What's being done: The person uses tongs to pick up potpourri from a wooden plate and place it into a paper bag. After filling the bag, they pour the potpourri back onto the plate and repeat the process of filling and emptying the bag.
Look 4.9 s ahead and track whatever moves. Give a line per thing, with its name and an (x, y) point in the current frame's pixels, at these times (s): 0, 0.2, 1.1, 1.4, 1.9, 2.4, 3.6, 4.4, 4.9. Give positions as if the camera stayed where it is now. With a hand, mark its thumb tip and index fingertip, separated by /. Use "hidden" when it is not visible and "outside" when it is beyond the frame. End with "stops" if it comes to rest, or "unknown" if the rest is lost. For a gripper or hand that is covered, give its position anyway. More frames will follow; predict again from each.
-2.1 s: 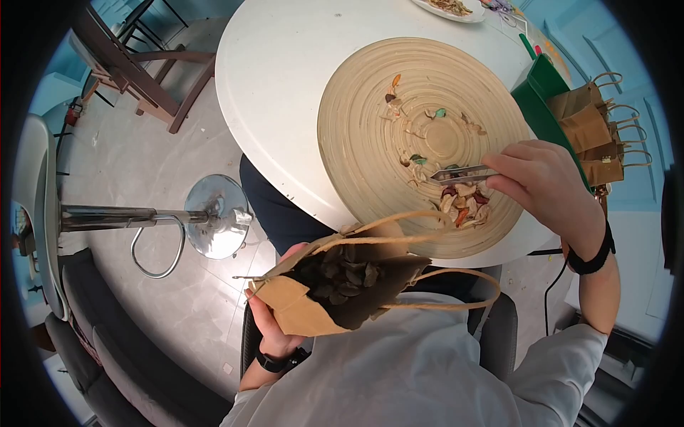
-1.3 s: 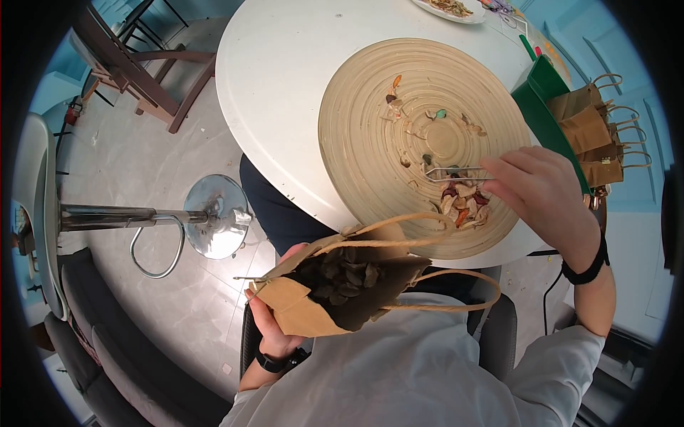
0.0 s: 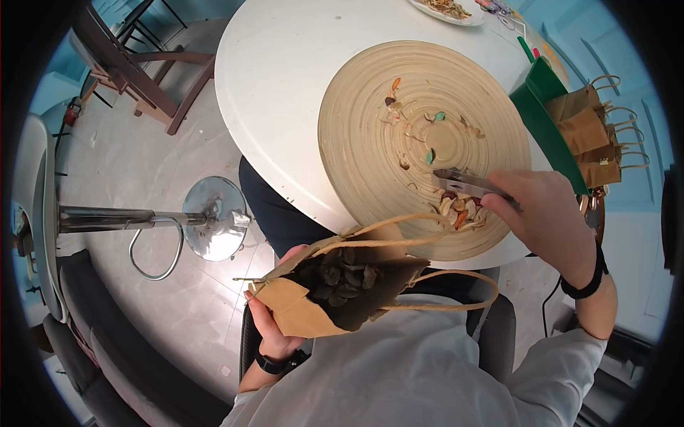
metal tongs: (471, 186) (480, 177) (475, 165) (477, 168) (479, 230) (497, 189) (488, 221) (495, 182) (471, 193)
right hand: (490, 201)/(506, 198) (498, 193)/(508, 188) (489, 184)/(500, 167) (495, 186)/(504, 171) (503, 241)/(500, 216) (513, 210)/(518, 181) (506, 241)/(506, 207) (510, 201)/(513, 171) (491, 209)/(501, 199)

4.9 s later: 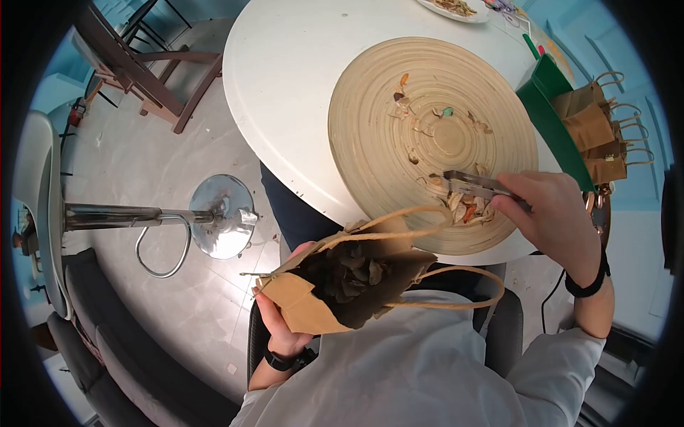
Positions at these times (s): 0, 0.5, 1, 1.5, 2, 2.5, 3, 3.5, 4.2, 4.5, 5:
metal tongs: (481, 187) (487, 221) (497, 175) (489, 177) (508, 161) (513, 168) (510, 188) (504, 186) (528, 166) (520, 185) (508, 242)
right hand: (500, 203)/(511, 193) (506, 243)/(502, 207) (519, 192)/(521, 167) (516, 190)/(518, 172) (529, 177)/(529, 157) (529, 193)/(534, 161) (524, 213)/(533, 189) (520, 203)/(529, 188) (539, 187)/(546, 163) (530, 206)/(539, 189) (525, 257)/(528, 222)

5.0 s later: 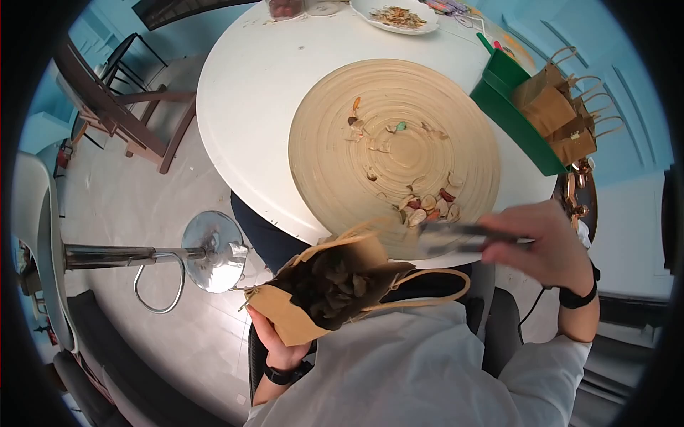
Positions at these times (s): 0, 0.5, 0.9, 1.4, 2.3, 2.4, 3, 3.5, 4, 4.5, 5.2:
brown paper bag: (326, 290) (321, 292) (329, 283) (342, 288) (339, 283) (342, 282) (333, 283) (285, 263) (279, 265) (331, 319) (345, 317)
metal tongs: (468, 238) (493, 189) (486, 182) (487, 170) (492, 164) (491, 169) (526, 157) (511, 218) (513, 212) (518, 191) (480, 206)
left hand: (239, 308)/(283, 275) (241, 309)/(274, 273) (243, 307)/(281, 279) (249, 309)/(291, 279) (252, 321)/(295, 283) (251, 320)/(293, 279) (248, 313)/(291, 273) (231, 312)/(269, 265) (236, 304)/(266, 271) (245, 277)/(290, 242) (250, 308)/(308, 273)
right hand: (488, 250)/(486, 215) (505, 208)/(509, 185) (506, 202)/(512, 192) (504, 190)/(511, 173) (507, 182)/(506, 172) (510, 188)/(506, 179) (543, 154)/(510, 154) (529, 227)/(520, 184) (536, 242)/(523, 195) (523, 226)/(519, 186) (508, 210)/(496, 187)

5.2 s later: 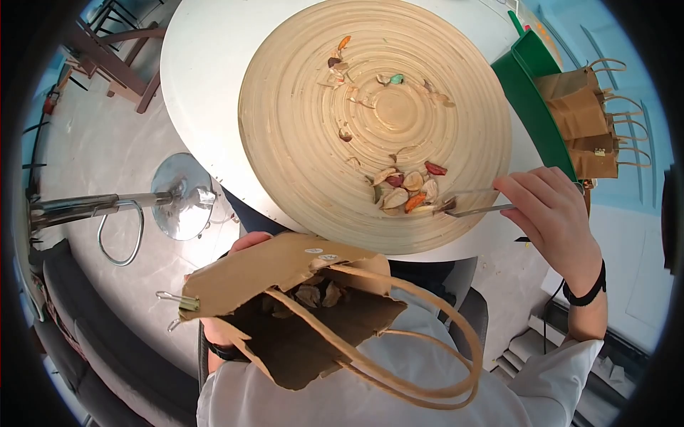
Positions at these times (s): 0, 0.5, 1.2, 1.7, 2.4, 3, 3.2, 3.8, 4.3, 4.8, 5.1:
brown paper bag: (294, 302) (296, 299) (302, 290) (298, 287) (298, 284) (301, 281) (293, 265) (290, 272) (295, 263) stops
metal tongs: (479, 202) (464, 247) (479, 174) (500, 171) (437, 174) (479, 242) (498, 179) (464, 201) (480, 187) (479, 231) (470, 191)
dark red dried petal: (436, 169) (436, 169) (436, 169) (454, 158) hidden hidden hidden hidden hidden hidden hidden
left hand: (186, 283)/(258, 243) (185, 279)/(267, 238) (173, 274)/(249, 241) (175, 274)/(258, 236) (179, 274)/(256, 236) (182, 275)/(260, 237) (185, 266)/(236, 239) (188, 279)/(237, 253) (191, 267)/(238, 245) (189, 267)/(234, 250) (191, 265)/(237, 244)
right hand: (511, 215)/(506, 185) (495, 252)/(495, 210) (505, 196)/(505, 168) (523, 196)/(522, 166) (470, 192)/(463, 158) (491, 285)/(483, 226) (512, 207)/(508, 178) (483, 217)/(494, 231) (500, 211)/(506, 227) (502, 268)/(497, 264) (492, 214)/(498, 223)

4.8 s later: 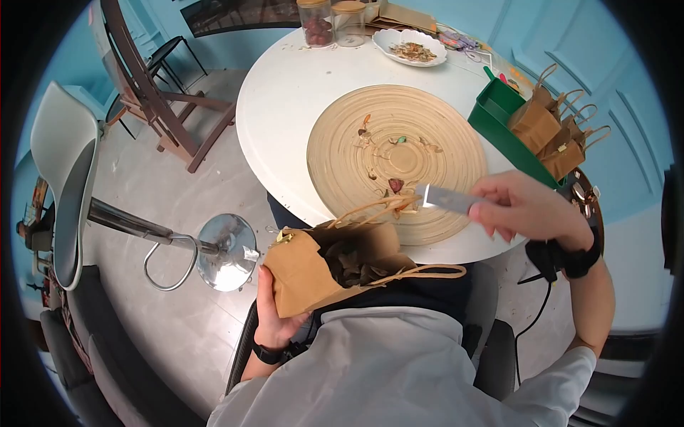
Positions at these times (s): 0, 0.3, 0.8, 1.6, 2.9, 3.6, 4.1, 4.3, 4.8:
metal tongs: (451, 201) (454, 196) (441, 200) (427, 189) (460, 186) (449, 176) (459, 162) (442, 192) (444, 175)
orange dried petal: (414, 205) (414, 205) (414, 205) (414, 205) (414, 205) (414, 205) (414, 205) (400, 191) (406, 194)
right hand: (470, 216)/(475, 226) (470, 204)/(482, 216) (452, 208)/(462, 217) (441, 196)/(458, 209) (476, 200)/(485, 192) (464, 187)/(474, 179) (471, 174)/(482, 169) (457, 204)/(467, 197) (461, 191)/(472, 184)

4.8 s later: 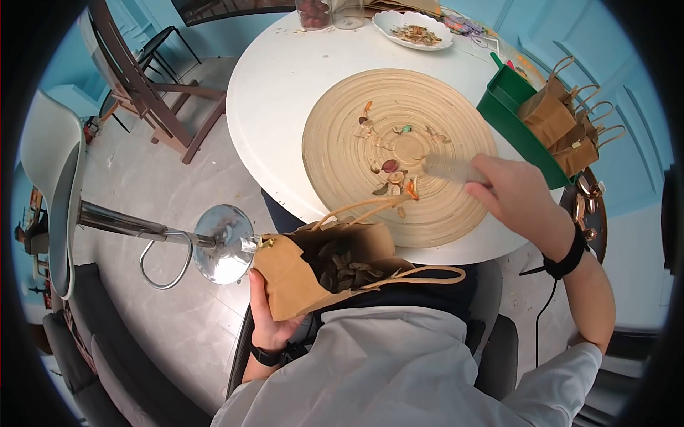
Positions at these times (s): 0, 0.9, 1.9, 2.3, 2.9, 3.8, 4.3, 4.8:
metal tongs: (454, 170) (464, 156) (446, 195) (431, 199) (446, 183) (427, 171) (458, 182) (436, 224)
right hand: (473, 188)/(485, 180) (479, 177)/(492, 166) (467, 216)/(473, 212) (446, 209)/(462, 223) (467, 195)/(479, 209) (451, 183)/(457, 169) (472, 190)/(482, 203) (460, 230)/(467, 234)

